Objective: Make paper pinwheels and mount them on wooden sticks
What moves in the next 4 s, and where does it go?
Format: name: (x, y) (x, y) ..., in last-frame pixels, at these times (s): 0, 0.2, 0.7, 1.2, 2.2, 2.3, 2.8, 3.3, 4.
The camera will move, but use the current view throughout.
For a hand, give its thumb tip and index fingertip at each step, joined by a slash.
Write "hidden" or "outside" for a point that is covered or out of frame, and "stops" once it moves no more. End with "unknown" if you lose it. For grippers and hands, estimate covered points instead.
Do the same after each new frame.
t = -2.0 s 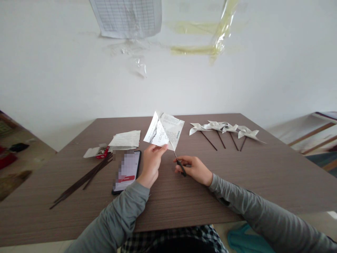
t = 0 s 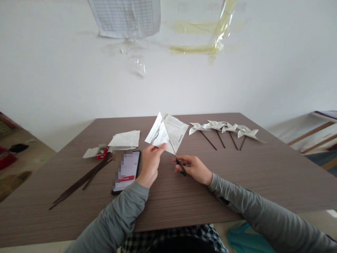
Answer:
square of printed paper: (167, 132) (167, 132) (166, 132) (167, 133) (167, 133) (167, 133) (168, 133) (163, 132) (175, 146)
black-handled scissors: (177, 160) (178, 160) (177, 160) (178, 160) (178, 160) (178, 160) (178, 160) (181, 156) (195, 140)
left hand: (170, 143)/(165, 143) (170, 143)/(165, 144) (170, 143)/(165, 144) (171, 144)/(166, 144) (171, 144)/(166, 145) (171, 144)/(166, 145) (171, 145)/(166, 145) (165, 143)/(161, 144) (167, 148)/(166, 151)
right hand: (172, 168)/(171, 164) (172, 168)/(171, 163) (172, 168)/(171, 162) (172, 168)/(172, 164) (172, 167)/(171, 163) (172, 166)/(171, 163) (172, 168)/(172, 165) (178, 164)/(176, 160) (189, 145)/(189, 139)

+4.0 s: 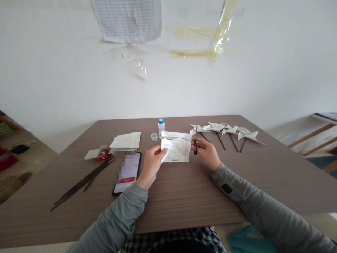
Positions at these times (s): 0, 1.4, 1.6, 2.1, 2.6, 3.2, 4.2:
square of printed paper: (176, 146) (182, 138) (182, 139) (181, 141) (179, 137) (178, 139) (169, 134)
black-handled scissors: (196, 141) (198, 143) (197, 144) (193, 144) (193, 147) (194, 145) (189, 150)
left hand: (169, 148)/(168, 152) (174, 149)/(167, 148) (183, 156)/(176, 151) (177, 151)/(172, 149) (183, 154)/(177, 151) (182, 152)/(179, 150) (175, 148)/(171, 149)
right hand: (190, 146)/(190, 140) (190, 144)/(195, 141) (188, 145)/(193, 142) (184, 150)/(190, 145) (185, 149)/(190, 144) (185, 149)/(190, 144) (184, 151)/(183, 147)

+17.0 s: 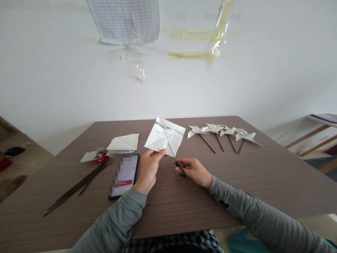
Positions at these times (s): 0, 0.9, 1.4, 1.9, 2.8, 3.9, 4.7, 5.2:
square of printed paper: (165, 136) (165, 137) (165, 138) (162, 138) (174, 148) (176, 146) (178, 144) (174, 145)
black-handled scissors: (176, 162) (177, 162) (177, 162) (177, 164) (192, 146) (192, 146) (194, 145) (191, 149)
left hand: (169, 147)/(165, 147) (170, 148)/(165, 148) (170, 149)/(165, 147) (166, 147)/(162, 147) (167, 155)/(167, 156) (170, 155)/(168, 157) (176, 155)/(171, 153) (171, 156)/(169, 157)
right hand: (172, 170)/(171, 167) (172, 169)/(170, 166) (173, 171)/(171, 167) (173, 180)/(173, 170) (189, 150)/(188, 143) (187, 151)/(189, 145) (188, 149)/(191, 144) (183, 152)/(188, 147)

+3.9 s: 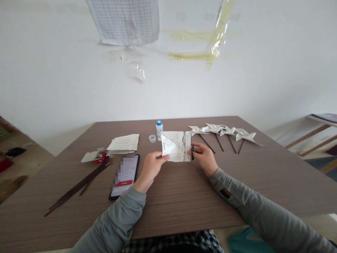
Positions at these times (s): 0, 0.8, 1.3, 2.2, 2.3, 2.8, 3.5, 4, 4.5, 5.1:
square of printed paper: (176, 146) (178, 144) (174, 145) (175, 142) (174, 142) (173, 143) (163, 136) (160, 135) (157, 133) (160, 134)
black-handled scissors: (192, 146) (194, 145) (191, 149) (193, 145) (193, 145) (191, 149) (185, 153) (181, 159) (178, 164) (177, 162)
left hand: (170, 155)/(168, 158) (176, 155)/(171, 153) (171, 156)/(169, 157) (174, 157)/(173, 154) (173, 157)/(173, 155) (172, 156)/(171, 155) (166, 149)/(163, 150) (166, 146)/(162, 148) (164, 146)/(159, 148) (167, 147)/(163, 149)
right hand: (187, 151)/(189, 145) (188, 149)/(191, 144) (183, 152)/(188, 147) (185, 149)/(190, 144) (185, 149)/(190, 144) (184, 150)/(188, 146) (179, 158)/(178, 153) (176, 164)/(175, 162) (174, 172)/(171, 167) (174, 171)/(170, 165)

